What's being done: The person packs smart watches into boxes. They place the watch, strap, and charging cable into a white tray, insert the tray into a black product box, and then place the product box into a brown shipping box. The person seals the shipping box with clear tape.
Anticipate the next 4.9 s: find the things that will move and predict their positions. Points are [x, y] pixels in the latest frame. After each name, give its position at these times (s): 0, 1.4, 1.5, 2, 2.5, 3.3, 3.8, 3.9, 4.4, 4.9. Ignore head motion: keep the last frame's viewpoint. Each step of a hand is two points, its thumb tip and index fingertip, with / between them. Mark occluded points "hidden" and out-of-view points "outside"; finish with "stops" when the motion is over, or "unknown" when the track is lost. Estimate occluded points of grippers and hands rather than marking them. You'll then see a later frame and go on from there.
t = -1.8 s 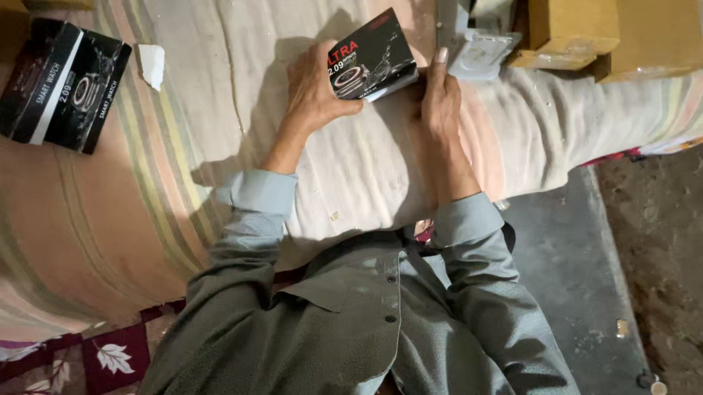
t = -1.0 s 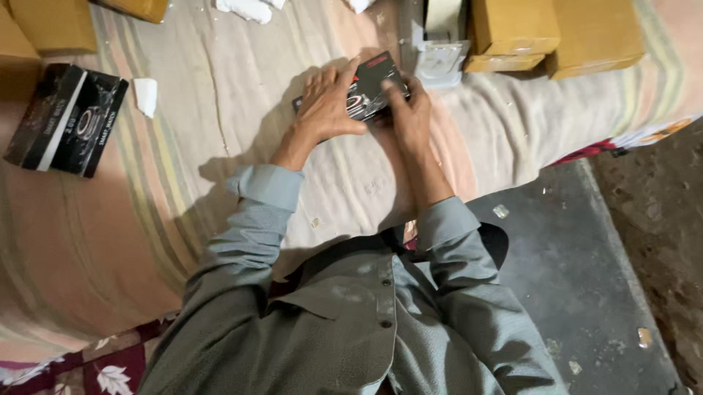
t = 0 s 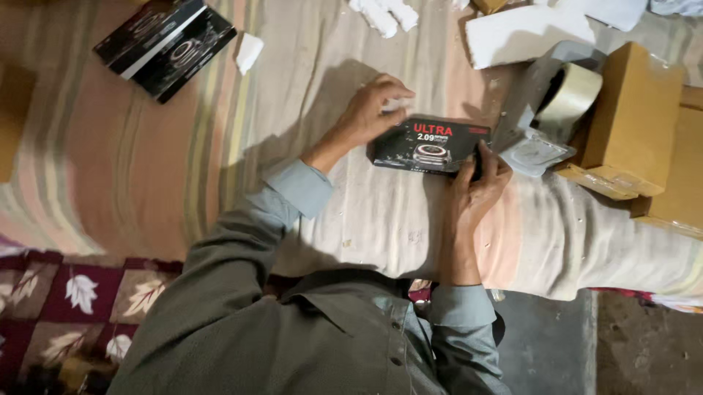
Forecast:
black ULTRA smart watch box: [431, 145] [438, 140] [438, 140] [438, 140] [438, 140] [434, 142] [524, 211] [504, 217] [496, 212] [601, 188]
brown cardboard shipping box: hidden [386, 92] [367, 125] [358, 161] [364, 175] [367, 171] [355, 168] [355, 169] [354, 167] [440, 175]
left hand: [405, 113]/[407, 97] [333, 138]/[338, 72] [317, 163]/[322, 104] [337, 193]/[332, 130] [416, 148]/[415, 144] [414, 138]/[410, 130] [417, 132]/[409, 129] [418, 133]/[408, 128] [421, 131]/[399, 138] [471, 93]/[480, 100]
right hand: [472, 160]/[480, 144] [471, 158]/[477, 142] [468, 154]/[475, 142] [428, 166]/[426, 162] [442, 176]/[428, 177] [468, 149]/[468, 150] [559, 257]/[572, 243] [535, 252]/[542, 243] [538, 238]/[537, 232] [670, 231]/outside

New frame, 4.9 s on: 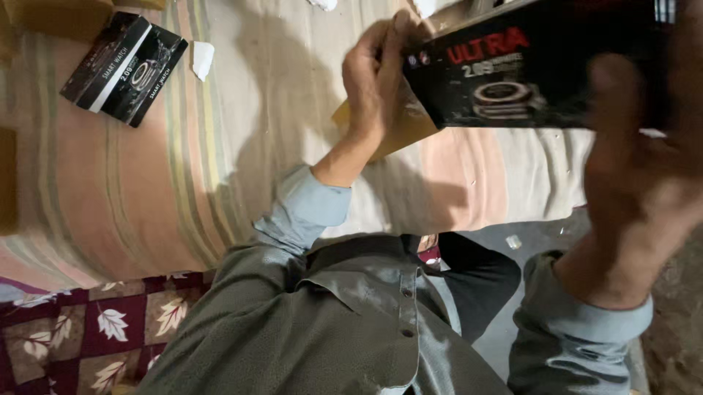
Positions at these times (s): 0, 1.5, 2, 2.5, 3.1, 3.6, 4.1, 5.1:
brown cardboard shipping box: [393, 115] [426, 110] [416, 107] [372, 93] [373, 101] [376, 102] [372, 103] [370, 100]
strip of clear tape: hidden hidden hidden hidden hidden [510, 68] [509, 66] [475, 98]
left hand: [398, 18]/[413, 25] [479, 146]/[469, 66] [479, 147]/[486, 82] [440, 109]/[441, 67] [477, 80]/[439, 81] [438, 94]/[443, 70] [437, 89]/[438, 71] [451, 90]/[437, 67]
right hand: [622, 100]/[648, 60] [493, 121]/[510, 92] [468, 138]/[488, 98] [504, 118]/[501, 112] [534, 40]/[543, 23] [516, 84]/[528, 79] [507, 75]/[512, 87] [481, 105]/[482, 121]

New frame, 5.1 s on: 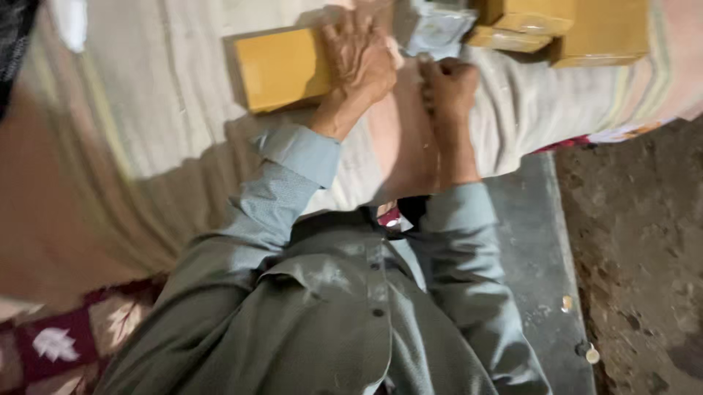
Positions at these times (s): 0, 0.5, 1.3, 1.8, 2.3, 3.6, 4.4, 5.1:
brown cardboard shipping box: [302, 66] [292, 83] [310, 78] [372, 45] [368, 34] [355, 28] [322, 52] [333, 63]
strip of clear tape: [417, 57] [353, 83] [358, 78] [386, 7] [385, 10] hidden hidden hidden
left hand: [391, 49]/[373, 22] [369, 117]/[308, 51] [329, 129]/[332, 31] [375, 66]/outside [379, 25]/outside [386, 28]/outside [270, 11]/[252, 8] [283, 21]/[272, 28]
right hand: [424, 64]/[427, 82] [355, 83]/[371, 88] [377, 121]/[381, 114] [407, 23]/outside [373, 33]/[412, 4] [410, 21]/[382, 21] outside/[353, 3] [345, 35]/[368, 8]

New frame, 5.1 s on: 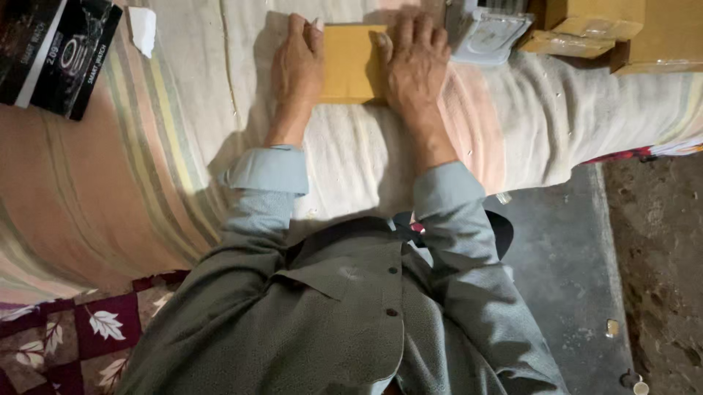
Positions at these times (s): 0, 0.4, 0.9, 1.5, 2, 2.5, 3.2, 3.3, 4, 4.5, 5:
brown cardboard shipping box: [365, 64] [361, 59] [363, 45] [354, 67] [346, 62] [348, 65] [345, 49] [348, 34] [356, 47] [359, 63] [360, 64]
left hand: [319, 22]/[307, 29] [355, 109]/[349, 36] [360, 74]/[344, 24] [345, 42]/[315, 29] [328, 31]/[319, 28] [341, 47]/[317, 33] [347, 85]/[325, 29] [343, 54]/[317, 30] [349, 36]/[327, 7] [345, 29]/[331, 26] [346, 28]/[339, 28]
right hand: [379, 37]/[404, 9] [363, 99]/[395, 32] [367, 53]/[399, 23] outside/[420, 21] [368, 39]/[377, 24] [366, 46]/[380, 20] [359, 86]/[371, 30] [362, 62]/[385, 29] [359, 31]/[386, 4] [357, 32]/[379, 18] [355, 25]/[369, 19]

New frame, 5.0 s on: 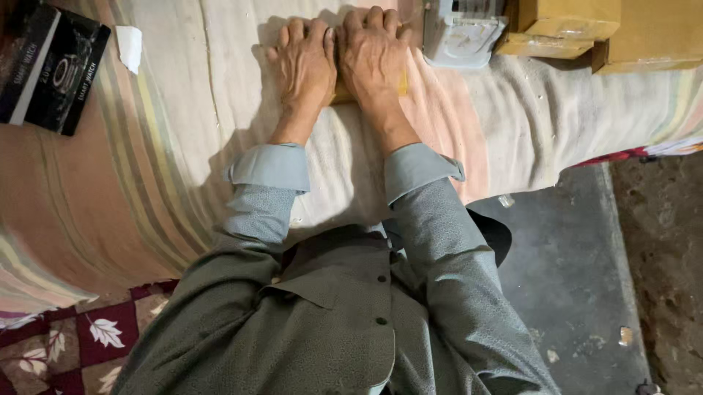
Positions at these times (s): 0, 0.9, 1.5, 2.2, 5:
black smart watch box with open flap: [24, 61] hidden hidden hidden [46, 120]
left hand: [329, 30]/[323, 29] [330, 42]/[319, 41] [351, 123]/[327, 66] [328, 54]/[295, 20] [145, 71]/[135, 62]
right hand: [339, 26]/[353, 19] [341, 43]/[362, 26] [352, 116]/[375, 50] [377, 55]/[406, 9] [362, 132]/[366, 132]

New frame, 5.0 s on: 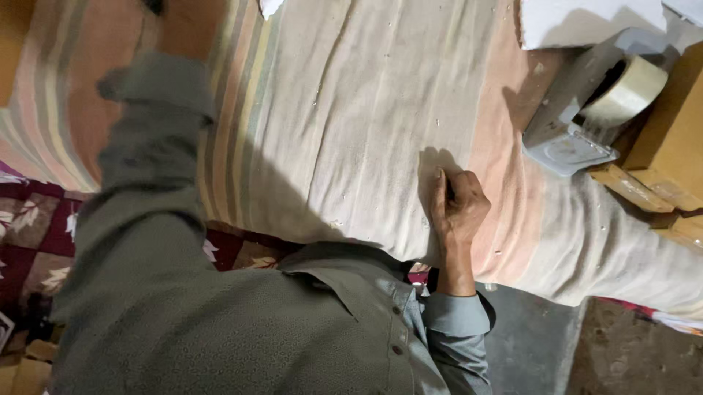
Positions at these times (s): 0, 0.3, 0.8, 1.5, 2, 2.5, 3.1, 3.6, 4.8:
black smart watch box with open flap: [154, 5] [291, 18] [328, 30] [479, 94] [411, 61] [367, 43] [365, 35] stops
black ULTRA smart watch box: hidden [302, 30] [370, 60] [348, 42] stops
white plastic tray: hidden hidden hidden hidden [468, 95] [468, 95] [472, 88] [507, 87] [417, 112]
black watch strap: hidden hidden hidden hidden [454, 82] [454, 82] [466, 70] [487, 111] [487, 111]
white paper leaflet: hidden hidden hidden hidden hidden [434, 80] [442, 49] [455, 37] hidden
left hand: [266, 11]/outside [317, 29]/[314, 10] [369, 33]/outside [502, 96]/[477, 56] [452, 35]/[428, 19] [380, 18]/outside [448, 116]/[430, 88] [456, 123]/[451, 89] [412, 70]/[415, 61]
right hand: [445, 171]/[446, 173] [446, 167]/[448, 168] [449, 164]/[451, 164] [478, 151]/[493, 121] [478, 142]/[487, 131] [445, 159]/[461, 146] [458, 156]/[462, 137] [495, 168]/[504, 153] [460, 153]/[446, 161]

